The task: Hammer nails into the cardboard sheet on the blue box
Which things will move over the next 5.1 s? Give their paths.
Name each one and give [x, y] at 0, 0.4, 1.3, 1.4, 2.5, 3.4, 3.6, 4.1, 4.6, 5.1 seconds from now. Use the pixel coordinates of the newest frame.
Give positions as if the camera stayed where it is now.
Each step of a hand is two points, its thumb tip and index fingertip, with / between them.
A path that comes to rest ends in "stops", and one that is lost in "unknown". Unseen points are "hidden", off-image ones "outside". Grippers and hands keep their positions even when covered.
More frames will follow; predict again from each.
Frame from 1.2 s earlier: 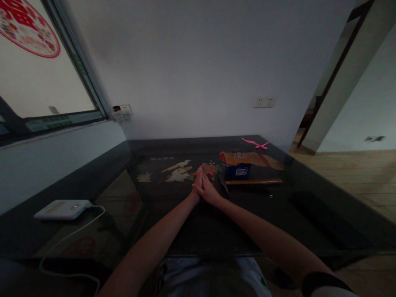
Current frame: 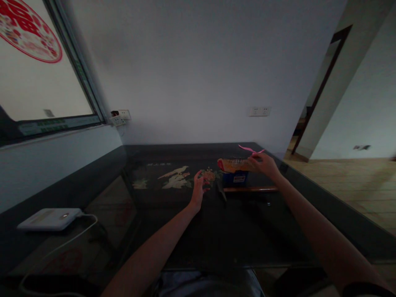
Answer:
blue box: [235, 177] [234, 178] [208, 178] [205, 180] [206, 200] stops
brown cardboard sheet with red stripes: [242, 165] [237, 166] [208, 167] [205, 169] [209, 186] stops
left hand: [202, 177]/[201, 172] [203, 178]/[204, 173] [194, 169]/[194, 164] [193, 168]/[192, 160] [199, 179]/[199, 181] [199, 180]/[198, 181] [199, 179]/[199, 181] [201, 180]/[200, 180] [199, 179]/[198, 180] [198, 175]/[197, 179]
right hand: [249, 159]/[250, 158] [240, 177]/[238, 159] [211, 177]/[210, 160] [207, 181]/[206, 163] [208, 177]/[204, 175] [209, 167]/[207, 168] [206, 172]/[205, 175] [205, 179]/[202, 177] [205, 176]/[204, 177] [205, 173]/[205, 176]

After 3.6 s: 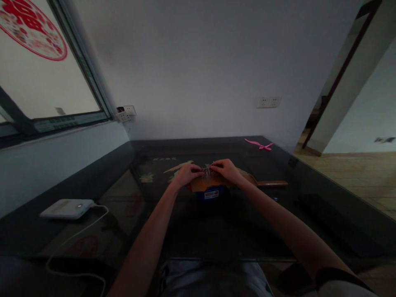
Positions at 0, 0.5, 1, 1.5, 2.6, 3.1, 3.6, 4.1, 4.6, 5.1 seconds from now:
left hand: [203, 173]/[203, 175] [205, 174]/[204, 174] [203, 173]/[202, 174] [203, 169]/[201, 173] [162, 185]/[163, 186] [159, 190]/[164, 188] [160, 188]/[163, 187] [162, 188]/[165, 186] [193, 172]/[196, 170] [206, 174]/[206, 174]
right hand: [211, 166]/[209, 169] [209, 173]/[206, 171] [209, 170]/[209, 171] [210, 167]/[209, 170] [181, 200]/[178, 205] [166, 188]/[164, 190] [167, 191]/[163, 187] [172, 213]/[164, 205] [213, 175]/[209, 174] [210, 172]/[208, 172]

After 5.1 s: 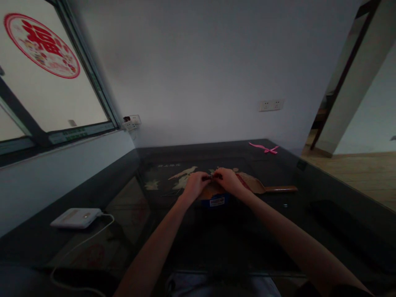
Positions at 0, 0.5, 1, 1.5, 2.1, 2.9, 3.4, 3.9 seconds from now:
brown cardboard sheet with red stripes: [218, 189] [218, 189] [218, 189] [218, 189] [218, 189] [218, 189] [218, 189] [233, 182]
left hand: [211, 181]/[211, 181] [210, 176]/[211, 178] [165, 188]/[167, 188] [165, 192]/[169, 192] [165, 199]/[169, 198] [166, 197]/[169, 196] [183, 181]/[187, 177] [223, 203]/[224, 176]
right hand: [215, 178]/[213, 179] [215, 175]/[214, 176] [214, 175]/[215, 176] [212, 175]/[212, 177] [176, 210]/[174, 210] [178, 208]/[175, 206] [252, 227]/[244, 228] [282, 194]/[276, 185]

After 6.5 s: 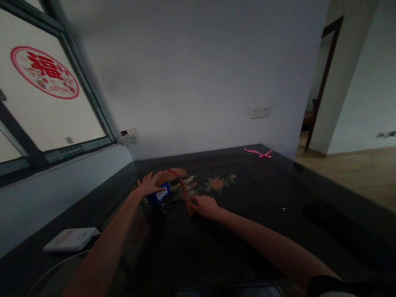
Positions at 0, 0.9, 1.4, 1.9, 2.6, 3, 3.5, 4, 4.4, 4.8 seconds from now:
right hand: [191, 206]/[193, 202] [214, 201]/[219, 210] [213, 203]/[219, 212] [214, 205]/[217, 213] [216, 207]/[218, 213] [218, 209]/[220, 212] [225, 216]/[225, 213] [228, 220]/[230, 221] [225, 208]/[234, 209] [229, 190]/[236, 198]

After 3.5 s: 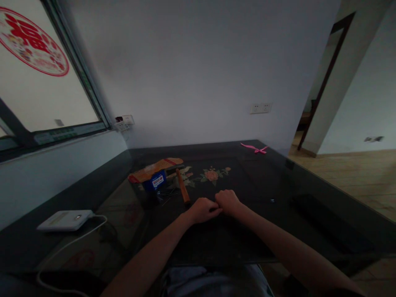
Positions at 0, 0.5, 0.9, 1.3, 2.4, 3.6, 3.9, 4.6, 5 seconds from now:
right hand: [219, 204]/[219, 202] [220, 208]/[223, 209] [219, 197]/[228, 198] [224, 180]/[230, 188] [213, 196]/[215, 200] [214, 207]/[213, 205] stops

